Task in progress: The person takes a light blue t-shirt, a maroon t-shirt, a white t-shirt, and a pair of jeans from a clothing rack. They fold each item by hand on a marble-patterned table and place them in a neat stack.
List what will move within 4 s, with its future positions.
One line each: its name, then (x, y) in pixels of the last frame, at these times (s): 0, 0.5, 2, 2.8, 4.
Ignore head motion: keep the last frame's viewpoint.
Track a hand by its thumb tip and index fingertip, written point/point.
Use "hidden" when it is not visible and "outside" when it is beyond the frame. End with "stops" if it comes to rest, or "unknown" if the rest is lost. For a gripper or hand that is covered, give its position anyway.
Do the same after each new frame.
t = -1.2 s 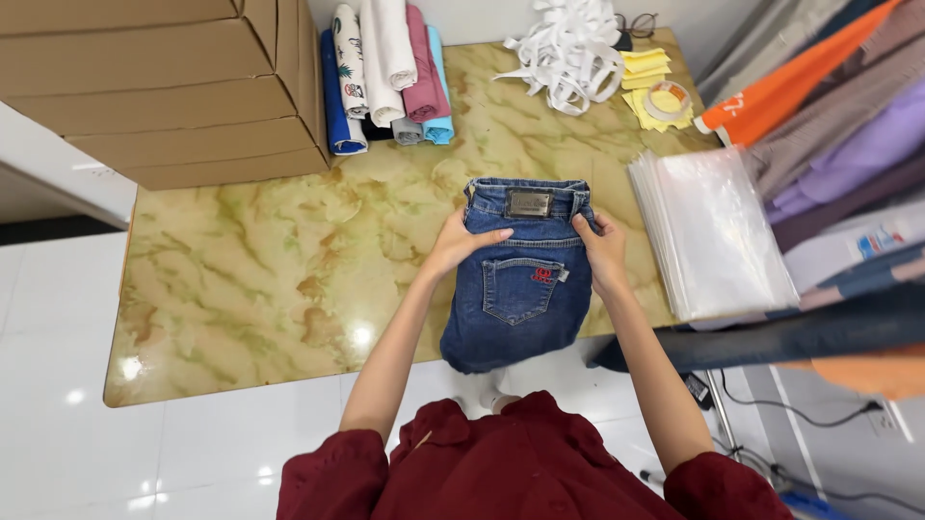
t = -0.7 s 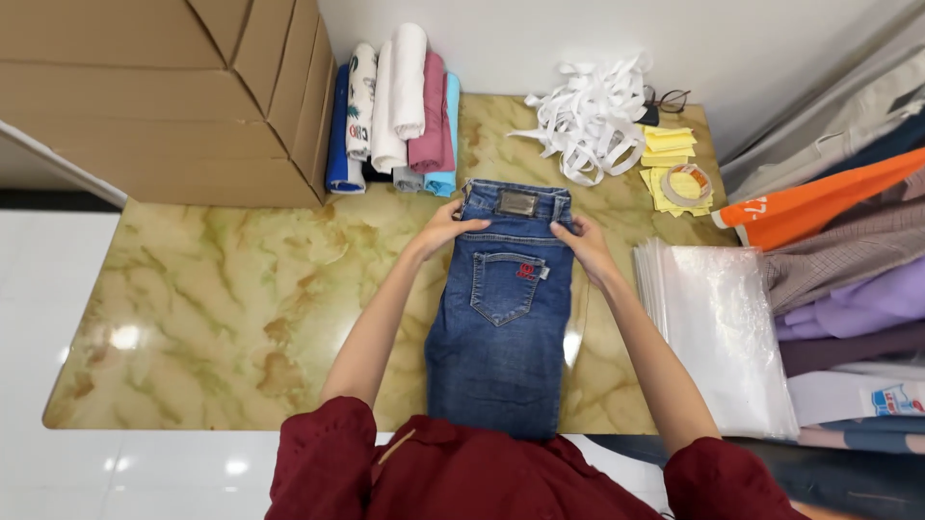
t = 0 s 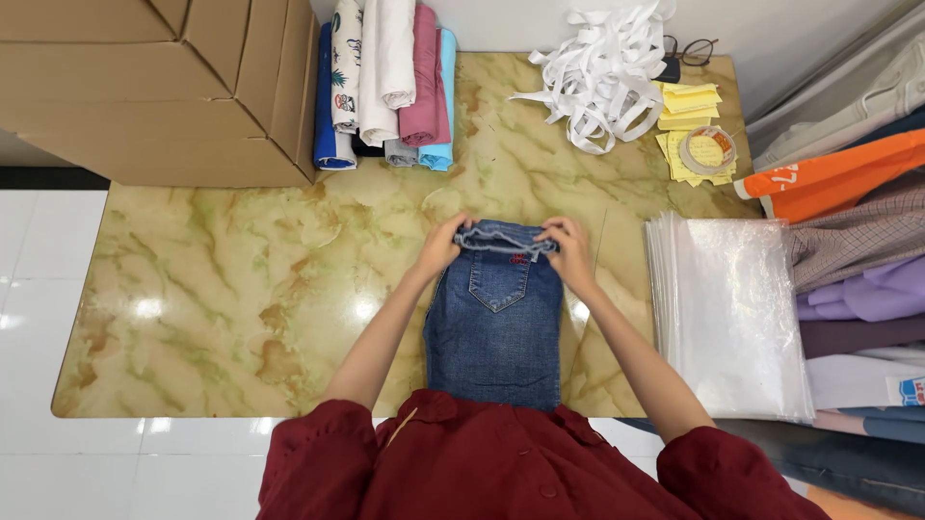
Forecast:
blue denim jeans: (496, 315) (497, 323) (493, 330) (495, 336) (501, 325)
left hand: (461, 245)/(476, 227) (451, 272)/(466, 265) (474, 294)/(486, 259) (479, 304)/(487, 261) (478, 268)/(489, 245)
right hand: (536, 247)/(536, 238) (557, 270)/(535, 268) (519, 277)/(510, 257) (514, 303)/(504, 261) (523, 289)/(509, 251)

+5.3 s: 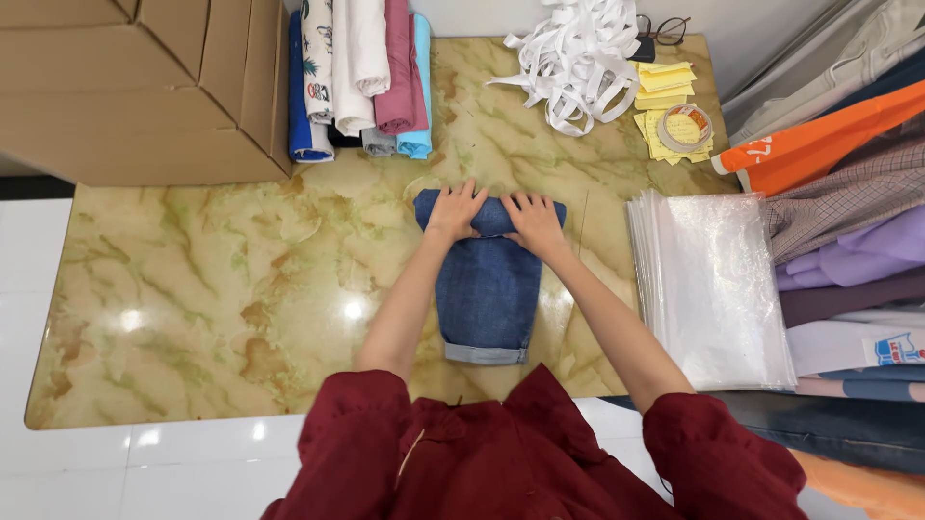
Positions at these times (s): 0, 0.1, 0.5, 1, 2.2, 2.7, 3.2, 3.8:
blue denim jeans: (488, 270) (490, 266) (497, 275) (486, 266) (479, 269) (478, 253) (491, 169) (494, 92)
left hand: (477, 239)/(484, 195) (477, 232)/(483, 194) (481, 257)/(490, 236) (473, 249)/(463, 201) (475, 272)/(479, 252) (450, 285)/(474, 253) (517, 246)/(496, 175) (517, 163)/(497, 96)
right hand: (509, 236)/(502, 198) (510, 232)/(503, 193) (494, 264)/(485, 212) (483, 260)/(479, 210) (494, 291)/(486, 244) (469, 283)/(489, 225) (470, 190)/(507, 163) (487, 103)/(487, 68)

